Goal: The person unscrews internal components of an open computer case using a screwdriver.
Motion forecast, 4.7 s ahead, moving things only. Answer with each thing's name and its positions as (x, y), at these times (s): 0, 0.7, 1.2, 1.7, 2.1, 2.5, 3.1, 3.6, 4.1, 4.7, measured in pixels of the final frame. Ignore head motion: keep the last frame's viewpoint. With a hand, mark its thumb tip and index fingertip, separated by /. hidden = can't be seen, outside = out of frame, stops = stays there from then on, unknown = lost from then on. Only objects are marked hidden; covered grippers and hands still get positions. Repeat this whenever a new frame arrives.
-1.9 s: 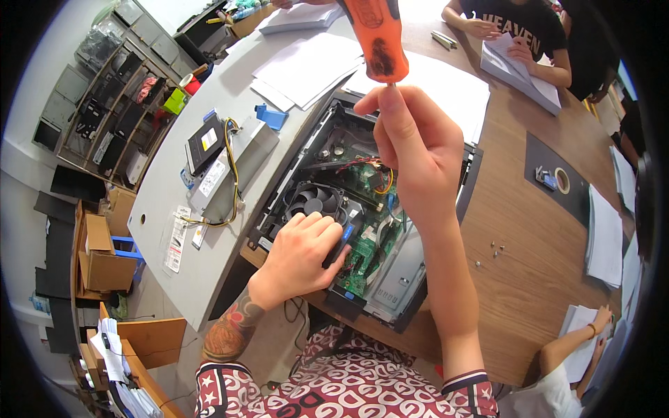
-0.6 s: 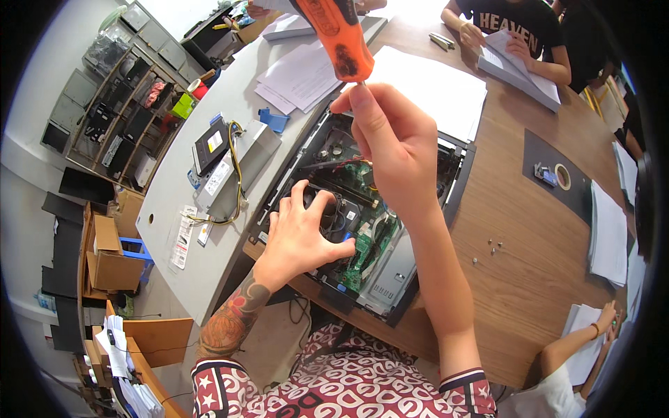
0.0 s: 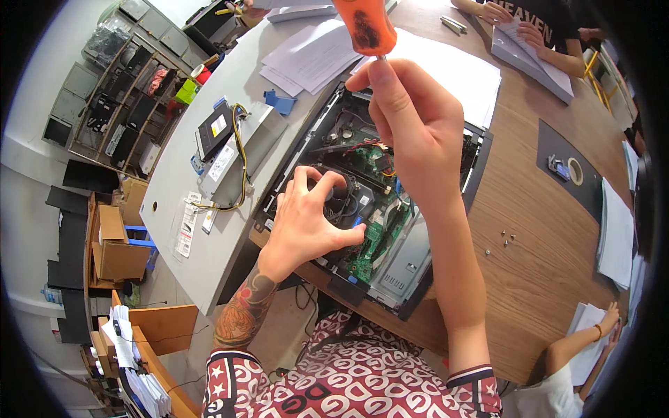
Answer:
long screwdriver with orange and black handle: (372, 36) (390, 36) (416, 35) (420, 30) (466, 23) (490, 31) (545, 37) (560, 35) (477, 30) (463, 27)
left hand: (354, 228)/(338, 186) (359, 234)/(337, 206) (364, 239)/(336, 213) (336, 222)/(323, 199) (280, 184)/(280, 160) (305, 197)/(331, 152) (307, 199)/(332, 164) (353, 232)/(329, 187) (356, 239)/(354, 184) (363, 237)/(358, 205)
right hand: (373, 68)/(351, 87) (390, 66)/(361, 84) (408, 66)/(379, 88) (417, 71)/(383, 90) (468, 69)/(431, 80) (494, 82)/(455, 88) (544, 77)/(507, 75) (554, 80)/(514, 72) (472, 61)/(434, 78) (460, 59)/(423, 80)

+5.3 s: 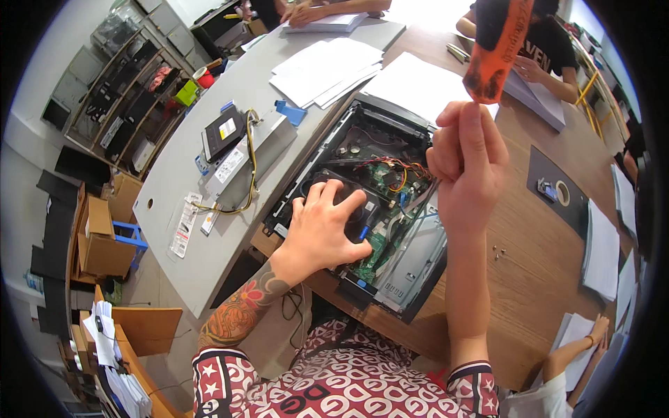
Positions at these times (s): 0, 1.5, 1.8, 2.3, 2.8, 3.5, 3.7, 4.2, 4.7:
long screwdriver with orange and black handle: (485, 82) (497, 72) (495, 47) (49, 120) (265, 168) (297, 175) (298, 175) (298, 180) (296, 182)
left hand: (360, 242)/(359, 200) (290, 218)/(296, 191) (286, 212)/(288, 173) (68, 161)/(96, 87) (271, 180)/(267, 173) (295, 186)/(289, 186) stops
right hand: (476, 108)/(441, 122) (490, 102)/(451, 115) (492, 84)/(449, 90) (94, 164)/(99, 149) (373, 257)/(343, 210) (336, 231)/(323, 170) (349, 235)/(329, 176) (357, 231)/(334, 174) (353, 230)/(330, 173)

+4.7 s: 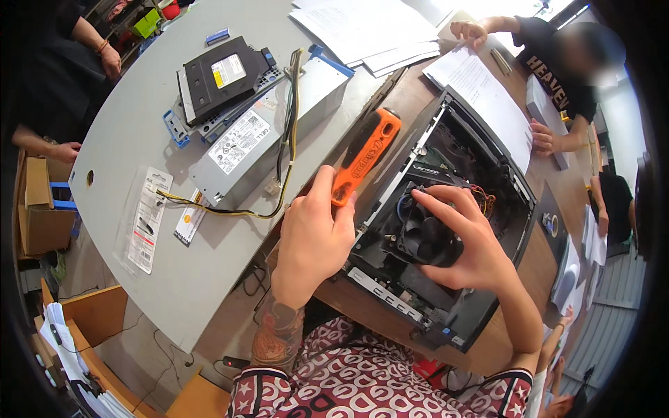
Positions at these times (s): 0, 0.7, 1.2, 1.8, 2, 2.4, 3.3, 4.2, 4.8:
long screwdriver with orange and black handle: (348, 183) (342, 185) (332, 187) (339, 190) (339, 188) (352, 177) stops
left hand: (347, 195)/(338, 191) (349, 192)/(338, 185) (343, 197)/(332, 189) (346, 197)/(335, 192) (349, 195)/(336, 189) (363, 184)/(351, 174) (356, 188)/(345, 180) (358, 190)/(345, 185) (357, 191)/(345, 185)
right hand: (429, 265)/(418, 192) (420, 265)/(405, 196) (417, 263)/(402, 199) (432, 271)/(423, 203) (434, 269)/(425, 200) (430, 264)/(418, 199) (420, 268)/(406, 210) stops

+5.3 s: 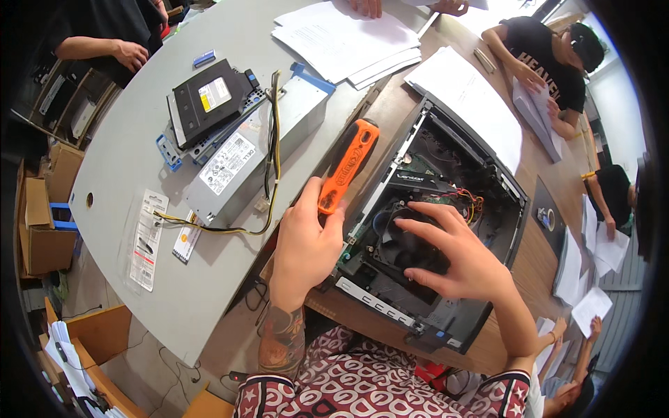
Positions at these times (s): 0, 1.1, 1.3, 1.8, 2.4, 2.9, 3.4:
long screwdriver with orange and black handle: (333, 193) (308, 187) (306, 185) (274, 177) (275, 174) (285, 178) (273, 168)
left hand: (341, 204)/(332, 193) (327, 198)/(320, 192) (321, 196)/(316, 186) (290, 189)/(286, 183) (290, 187)/(285, 180) (301, 186)/(297, 183) (287, 180)/(284, 175)
right hand: (414, 274)/(402, 221) (402, 277)/(403, 209) (407, 276)/(415, 211) (503, 266)/(503, 254) (426, 282)/(426, 270) (426, 285)/(431, 267) (420, 281)/(424, 258)

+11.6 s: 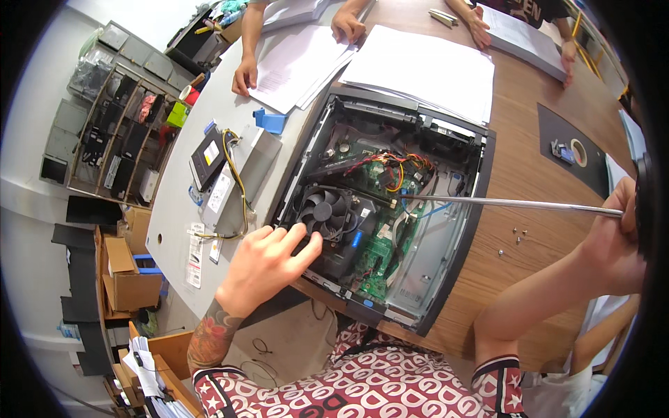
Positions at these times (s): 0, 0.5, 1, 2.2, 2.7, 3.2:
long screwdriver with orange and black handle: hidden hidden (580, 210) (582, 217) (569, 216) (563, 202)
left hand: (294, 255)/(315, 238) (301, 256)/(314, 240) (304, 257)/(312, 243) (351, 249)/(329, 201) (353, 251)/(329, 213) (357, 257)/(336, 221)

